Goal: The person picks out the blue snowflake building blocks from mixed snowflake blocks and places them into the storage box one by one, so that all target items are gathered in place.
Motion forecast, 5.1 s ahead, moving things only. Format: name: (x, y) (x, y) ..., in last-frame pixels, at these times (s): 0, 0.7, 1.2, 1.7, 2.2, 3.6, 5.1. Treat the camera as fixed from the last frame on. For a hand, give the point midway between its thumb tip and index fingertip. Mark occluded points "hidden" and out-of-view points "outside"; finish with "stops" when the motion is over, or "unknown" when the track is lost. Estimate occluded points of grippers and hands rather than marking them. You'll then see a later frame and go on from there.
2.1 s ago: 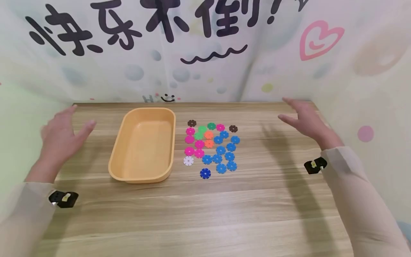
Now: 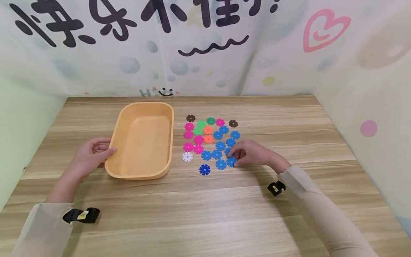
blue snowflake block: (231, 162) (231, 163) (232, 162) (232, 162) (232, 162) (229, 155) (150, 142)
right hand: (230, 162) (230, 163) (230, 164) (230, 164) (232, 164) (228, 151) (147, 138)

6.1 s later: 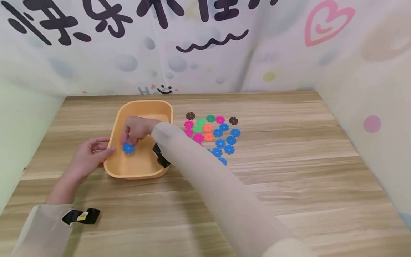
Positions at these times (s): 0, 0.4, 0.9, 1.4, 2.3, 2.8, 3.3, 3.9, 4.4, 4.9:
blue snowflake block: (128, 148) (128, 155) (129, 159) stops
right hand: (127, 143) (126, 151) (128, 155) (127, 153) (155, 127) (199, 144) (220, 159) (221, 163) stops

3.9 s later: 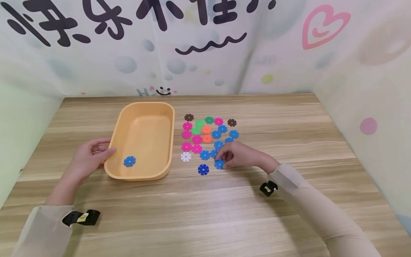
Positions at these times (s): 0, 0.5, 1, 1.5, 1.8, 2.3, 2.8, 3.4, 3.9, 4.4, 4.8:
blue snowflake block: (220, 164) (219, 165) (220, 164) (219, 165) (219, 165) (221, 164) (216, 160) (191, 148) (160, 144) (137, 138) (131, 136)
right hand: (219, 164) (219, 165) (219, 166) (219, 166) (219, 166) (220, 164) (215, 157) (189, 145) (157, 140) (135, 133) (132, 132)

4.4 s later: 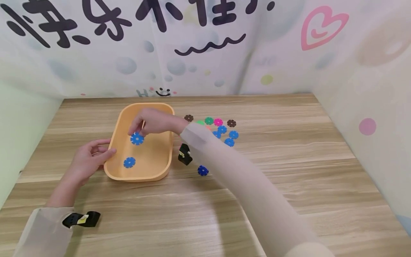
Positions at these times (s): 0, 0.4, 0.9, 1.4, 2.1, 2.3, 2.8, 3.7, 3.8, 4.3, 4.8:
blue snowflake block: (137, 138) (131, 137) (130, 144) (131, 149) stops
right hand: (135, 134) (131, 132) (130, 140) (131, 145) (129, 146) (128, 142) (127, 125) (197, 145) (201, 148) (203, 155) (204, 157)

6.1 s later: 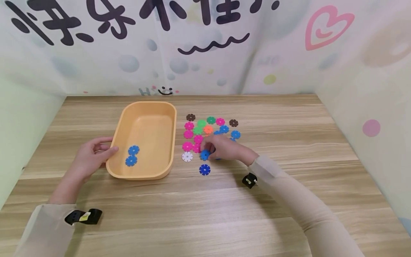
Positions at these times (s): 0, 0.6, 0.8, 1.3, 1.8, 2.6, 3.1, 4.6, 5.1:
blue snowflake block: (205, 155) (203, 152) (199, 148) (184, 141) (170, 139) (148, 131) (137, 129) (136, 140) (136, 141)
right hand: (204, 157) (202, 148) (197, 144) (182, 137) (167, 135) (146, 127) (136, 124) (136, 134) (130, 118)

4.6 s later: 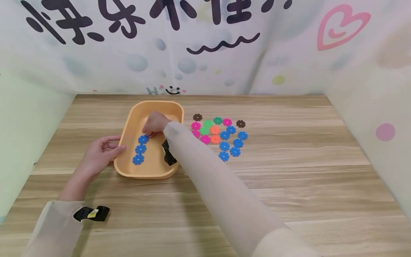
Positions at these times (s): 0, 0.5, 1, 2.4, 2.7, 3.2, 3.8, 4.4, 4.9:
right hand: (144, 133) (138, 117) (155, 121) (225, 155) (224, 155) stops

